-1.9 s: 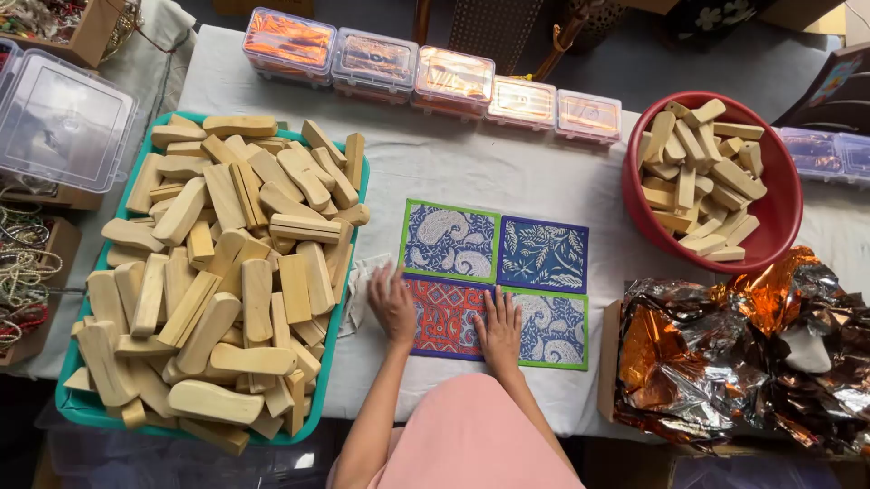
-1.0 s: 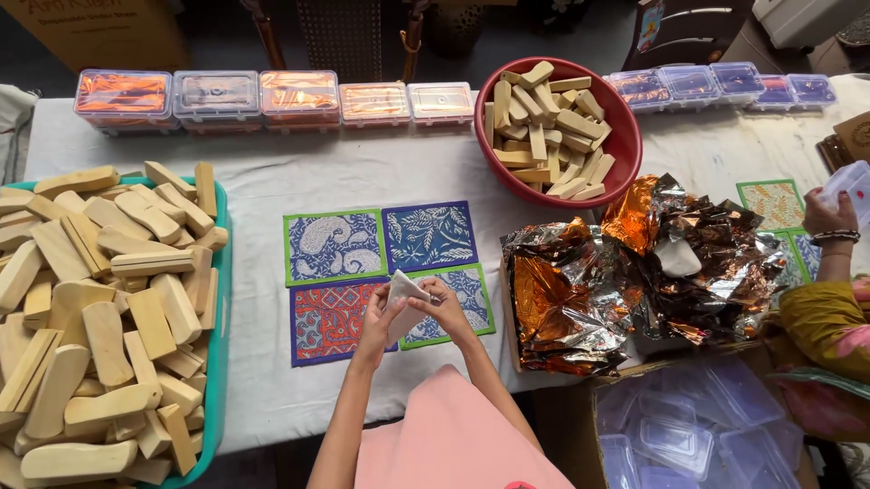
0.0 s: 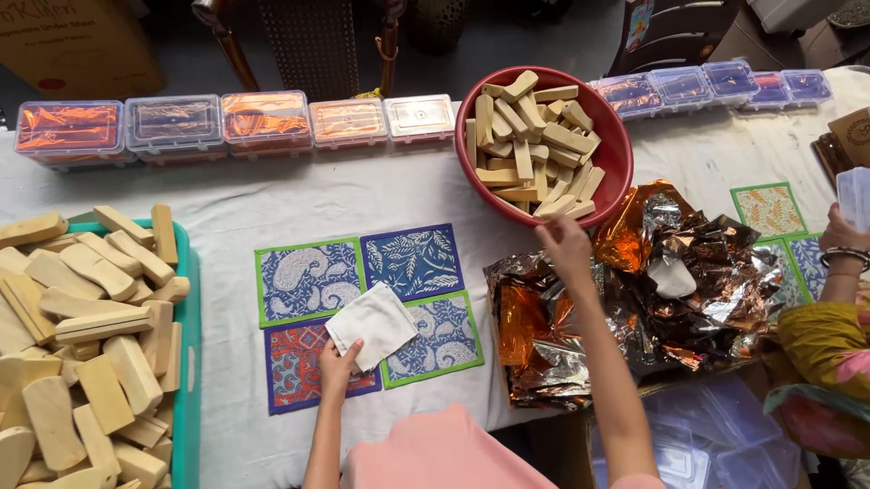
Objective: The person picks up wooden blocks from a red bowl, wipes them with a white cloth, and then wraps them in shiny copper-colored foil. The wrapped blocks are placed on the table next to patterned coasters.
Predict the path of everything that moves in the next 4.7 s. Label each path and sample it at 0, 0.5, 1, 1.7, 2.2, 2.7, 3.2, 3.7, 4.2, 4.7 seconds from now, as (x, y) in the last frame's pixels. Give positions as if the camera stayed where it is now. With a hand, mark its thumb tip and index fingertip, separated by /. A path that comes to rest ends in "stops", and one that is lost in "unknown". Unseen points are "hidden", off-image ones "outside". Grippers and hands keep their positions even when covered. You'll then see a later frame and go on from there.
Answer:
white cloth: (371, 326) (374, 327) (372, 322) (365, 328) (242, 355) (347, 335) (422, 344) (384, 342) (380, 367) (404, 348)
pale wooden block: hidden hidden hidden (523, 219) (340, 341) (342, 338) (345, 334) (374, 364) (369, 328) (377, 360)
pale wooden block: hidden hidden hidden (557, 199) (352, 317) (368, 302) stops
left hand: (362, 341)/(353, 331) (363, 339)/(352, 332) (361, 338)/(349, 331) (355, 349)/(343, 333) (253, 362)/(227, 348) (340, 373)/(359, 348) (329, 340)/(330, 324) (389, 397)/(380, 372) (376, 379)/(317, 354) (377, 379)/(360, 354)
right hand: (538, 228)/(543, 218) (545, 187)/(565, 171) (525, 198)/(548, 171) (516, 220)/(548, 197) (345, 332)/(363, 304) (397, 325)/(378, 314) (451, 341)/(431, 325) (401, 323)/(396, 307) (386, 340)/(378, 330) (409, 323)/(401, 322)

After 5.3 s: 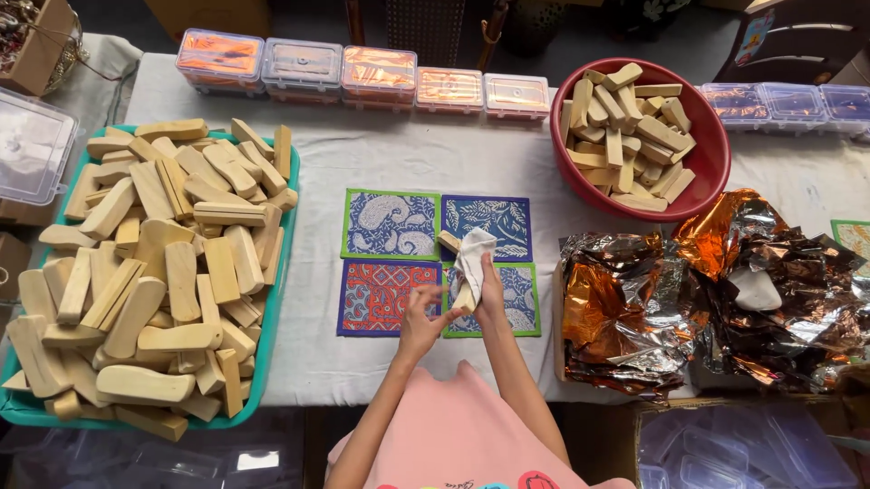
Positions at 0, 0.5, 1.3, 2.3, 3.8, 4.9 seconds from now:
white cloth: (474, 258) (430, 297) (461, 251) (474, 249) (427, 274) (444, 232)
pale wooden block: (465, 296) (409, 271) (447, 284) (449, 280) (417, 241) (397, 259)
left hand: (462, 312)/(447, 289) (429, 309)/(396, 265) (446, 306)/(445, 291) (443, 299)/(440, 272) (428, 283)/(406, 255) (394, 267)/(386, 256)
right hand: (488, 253)/(474, 249) (434, 281)/(426, 277) (471, 249)/(465, 244) (484, 245)/(474, 241) (435, 265)/(427, 258) (451, 252)/(451, 224)

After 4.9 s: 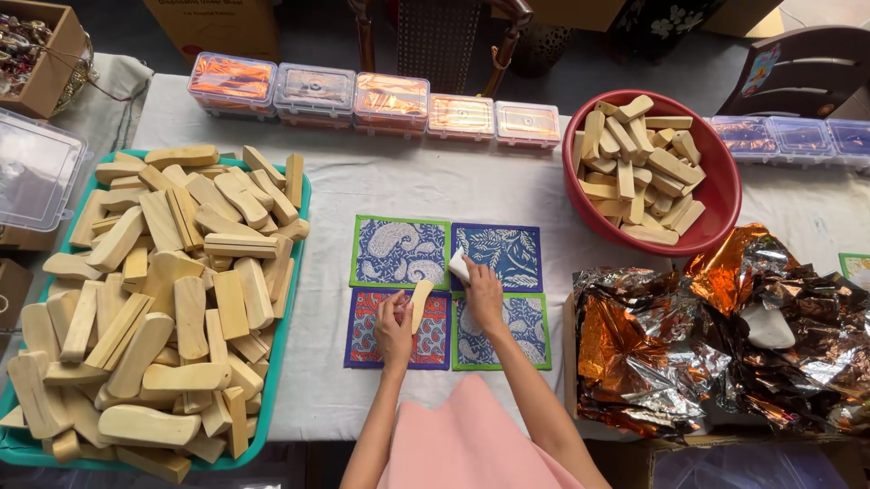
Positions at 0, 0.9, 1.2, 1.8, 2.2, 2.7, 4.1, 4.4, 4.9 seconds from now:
white cloth: (459, 266) (489, 279) (454, 301) (470, 307) (493, 285) (461, 308) (472, 290) (468, 285) (469, 301)
pale wooden block: (419, 304) (414, 309) (414, 309) (414, 309) (414, 309) hidden (413, 306) (466, 327) (462, 310)
pale wooden block: hidden (477, 308) (451, 293) (448, 314) (485, 322) (439, 311) (462, 301) stops
left hand: (409, 304)/(401, 292) (465, 328)/(467, 312) (460, 321)/(432, 289) (440, 307)/(437, 291) (482, 346)/(483, 326) (450, 321)/(427, 279) (416, 317)/(408, 300) (473, 342)/(468, 315) (463, 330)/(429, 295)
right hand: (467, 287)/(467, 258) (502, 272)/(483, 272) (471, 290)/(457, 285) (474, 295)/(463, 294) (505, 280)/(486, 280) (464, 299)/(454, 296) (469, 297)/(471, 280) (480, 290)/(473, 276) (478, 295)/(466, 285)

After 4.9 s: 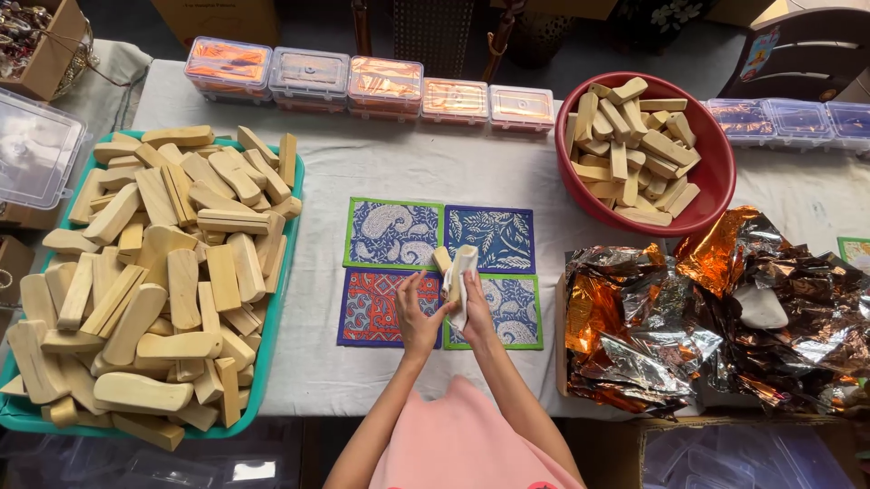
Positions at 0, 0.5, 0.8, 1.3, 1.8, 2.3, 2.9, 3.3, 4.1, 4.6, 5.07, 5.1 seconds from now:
white cloth: (462, 278) (482, 274) (475, 263) (452, 281) (498, 277) (482, 287) (449, 264) (438, 257) (458, 283) (485, 272) (462, 301) (467, 301)
pale wooden block: (453, 283) (463, 291) (470, 290) (432, 279) (463, 292) (439, 270) (425, 263) stops
pale wooden block: (442, 259) (442, 259) (442, 259) (442, 259) (442, 259) (442, 259) hidden hidden (422, 273) (473, 277) (443, 268) (439, 271)
left hand: (455, 305)/(421, 271) (448, 302)/(450, 285) (471, 316)/(433, 269) (451, 303)/(414, 258) (448, 307)/(443, 293) (435, 289)/(425, 278) (448, 315)/(444, 291) (432, 306)/(434, 297) (441, 289)/(422, 272) (476, 318)/(478, 298) (457, 303)/(423, 254) (458, 303)/(422, 251)
right hand: (471, 272)/(459, 263) (487, 265)/(475, 261) (489, 265)/(473, 258) (458, 282)/(448, 280) (509, 272)/(499, 268) (487, 286)/(501, 278) (447, 284)/(455, 273) (444, 279)/(446, 254) (468, 281)/(457, 272) (496, 264)/(481, 257) (462, 283)/(455, 276) (464, 284)/(457, 277)

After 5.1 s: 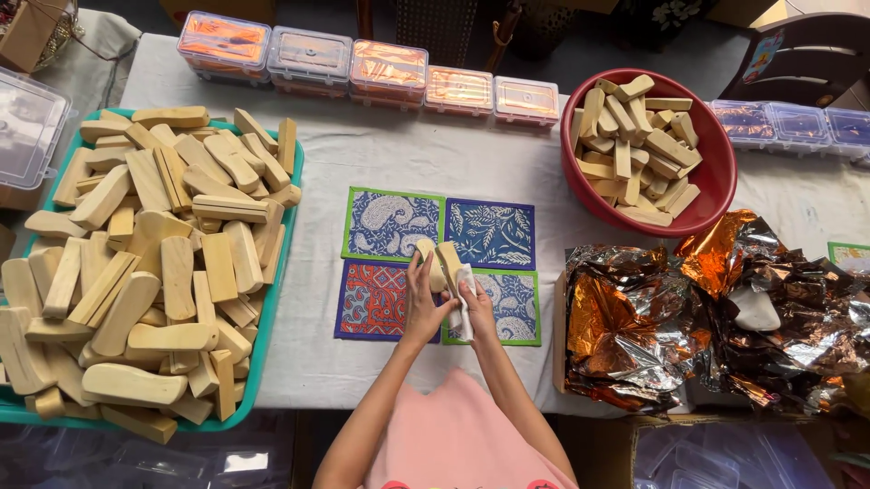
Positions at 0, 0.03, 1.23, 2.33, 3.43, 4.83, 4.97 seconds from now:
white cloth: (464, 299) (469, 299) (478, 281) (436, 279) (308, 276) stops
pale wooden block: (428, 258) (428, 258) (428, 258) (428, 258) (430, 257) (452, 267) (451, 271)
pale wooden block: (449, 266) (444, 269) (475, 286) (452, 260) (451, 271) (462, 274) (456, 278)
left hand: (460, 300)/(428, 251) (462, 301)/(427, 248) (476, 321)/(471, 293) (438, 293)/(430, 280) (446, 283)/(444, 271) (455, 288)/(449, 255) (441, 289)/(448, 260)
right hand: (465, 280)/(457, 273) (466, 281)/(459, 274) (490, 266)/(473, 261) (460, 281)/(448, 270) (448, 304)/(454, 268) (467, 265)/(477, 237) (459, 280)/(466, 245)

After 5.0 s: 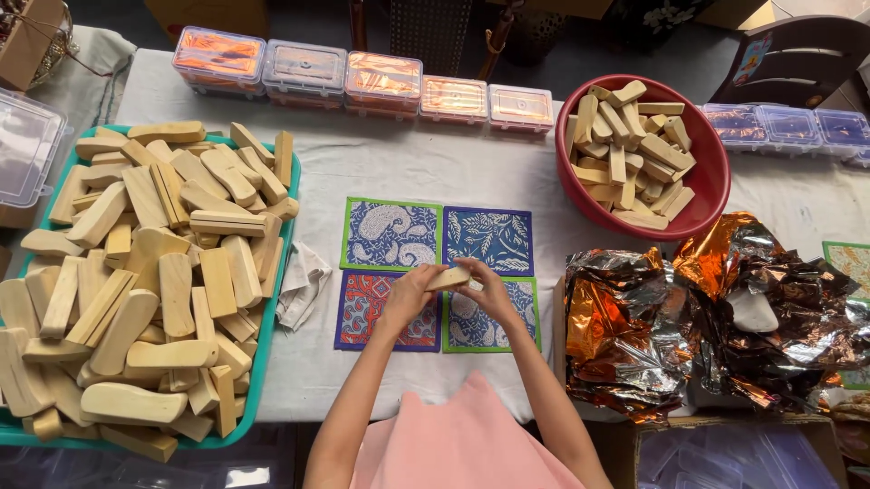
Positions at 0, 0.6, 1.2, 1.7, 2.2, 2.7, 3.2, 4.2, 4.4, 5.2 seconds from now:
copper and silver foil sheet: (625, 325) (625, 325) (625, 325) (625, 325) (631, 329) (642, 333) (666, 360) (458, 244) (466, 244) (438, 248)
left hand: (437, 295)/(444, 265) (422, 298)/(432, 270) (421, 292)/(432, 264) (425, 296)/(435, 268) (415, 298)/(398, 279) (405, 296)/(396, 283) (403, 295)/(396, 284) (424, 295)/(421, 283) (446, 300)/(440, 281) (461, 292)/(437, 249)
right hand: (455, 286)/(462, 251) (454, 298)/(452, 272) (459, 293)/(456, 274) (461, 296)/(461, 275) (570, 335)/(587, 320) (656, 349)/(670, 345) (736, 366)/(745, 374) (515, 288)/(517, 285) (512, 285)/(511, 284) (487, 284)/(505, 255)

